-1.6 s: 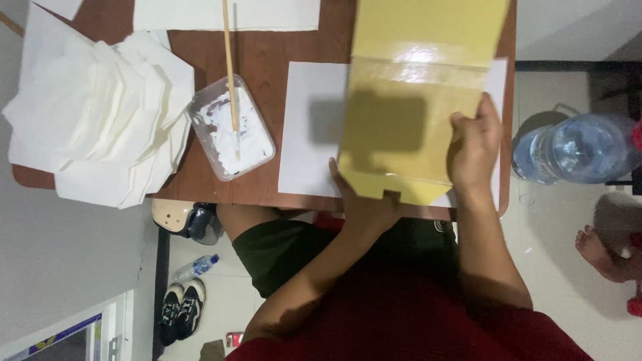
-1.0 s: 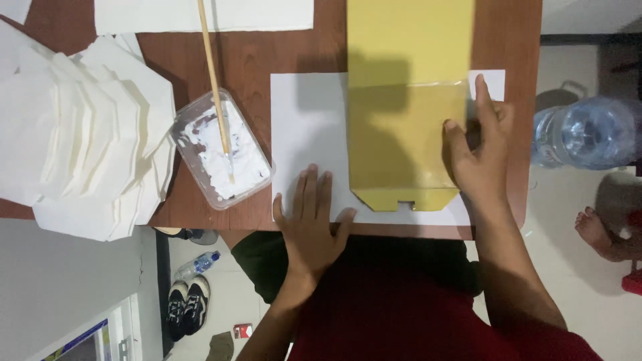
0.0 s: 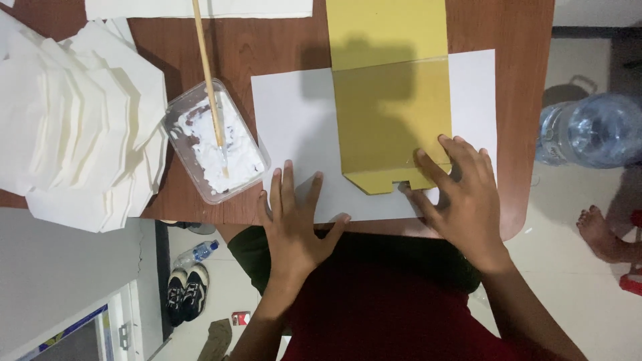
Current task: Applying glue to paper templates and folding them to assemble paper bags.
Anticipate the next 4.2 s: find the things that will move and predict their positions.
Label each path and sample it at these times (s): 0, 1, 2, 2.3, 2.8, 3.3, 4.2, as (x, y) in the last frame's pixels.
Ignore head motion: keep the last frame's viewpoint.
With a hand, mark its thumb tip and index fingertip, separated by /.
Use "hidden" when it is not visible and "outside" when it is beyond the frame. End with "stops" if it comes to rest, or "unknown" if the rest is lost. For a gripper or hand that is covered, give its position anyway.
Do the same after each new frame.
yellow cardboard template: (390, 74) (410, 65) (402, 82) (413, 71) stops
white paper sheet: (329, 142) (334, 148) (334, 148) (334, 148) (331, 151) (331, 148) (369, 146)
left hand: (348, 217)/(318, 175) (343, 209)/(318, 172) (340, 210)/(319, 172) (341, 212)/(295, 175) (324, 210)/(261, 196) (325, 210)/(264, 197) (373, 206)/(385, 192)
right hand: (407, 190)/(415, 155) (426, 202)/(421, 172) (429, 201)/(408, 178) (430, 199)/(416, 173) (425, 194)/(421, 171) (425, 195)/(423, 170) (420, 203)/(421, 168)

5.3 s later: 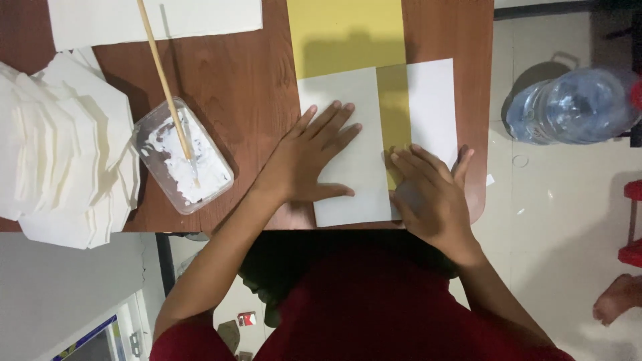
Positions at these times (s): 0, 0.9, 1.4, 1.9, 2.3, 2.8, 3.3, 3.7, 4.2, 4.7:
left hand: (354, 194)/(358, 127) (349, 207)/(365, 135) (357, 200)/(367, 131) (356, 168)/(366, 124) (354, 142)/(375, 98) (359, 144)/(377, 102) (359, 153)/(372, 94) (353, 150)/(369, 97) (352, 153)/(370, 100) (350, 138)/(374, 88)
right hand: (391, 192)/(392, 158) (388, 190)/(382, 168) (389, 188)/(381, 167) (390, 191)/(378, 171) (391, 206)/(385, 175) (320, 226)/(306, 202) (354, 249)/(332, 218) (427, 181)/(458, 143) (400, 207)/(428, 156) (394, 217)/(378, 185)

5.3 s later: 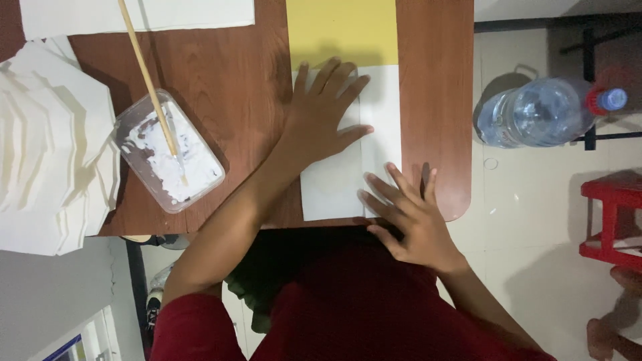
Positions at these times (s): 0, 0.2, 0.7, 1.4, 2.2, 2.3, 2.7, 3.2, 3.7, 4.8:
left hand: (372, 130)/(364, 79) (368, 125)/(365, 77) (372, 136)/(370, 80) (367, 131)/(370, 87) (362, 125)/(364, 81) (361, 124)/(365, 80) (361, 125)/(364, 84) (364, 126)/(355, 82) (355, 118)/(358, 85) (359, 120)/(361, 81)
right hand: (370, 226)/(366, 201) (398, 197)/(388, 179) (378, 198)/(375, 173) (370, 206)/(365, 178) (361, 230)/(368, 157) (361, 247)/(363, 174) (370, 241)/(364, 195) (376, 137)/(383, 96) (376, 128)/(378, 89) (376, 123)/(380, 84)

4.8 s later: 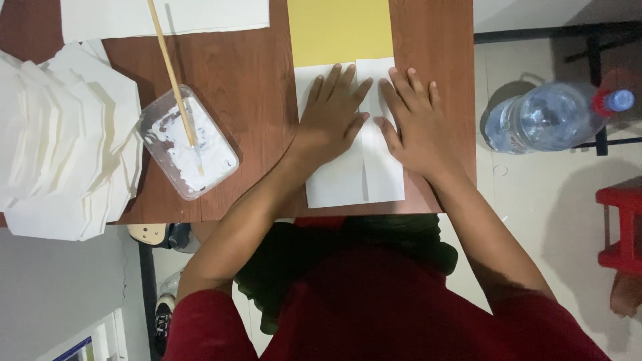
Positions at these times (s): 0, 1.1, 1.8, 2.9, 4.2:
white paper sheet: (351, 134) (352, 133) (353, 140) (364, 142) (342, 167)
wooden glue brush: (175, 85) (175, 85) (175, 85) (175, 85) (155, 81)
left hand: (364, 117)/(366, 80) (370, 118)/(369, 80) (364, 114)/(369, 84) (350, 135)/(347, 107) (341, 137)/(341, 103)
right hand: (381, 119)/(384, 82) (366, 162)/(369, 107) (373, 223)/(373, 194) (441, 189)/(445, 177) (130, 56)/(146, 54)

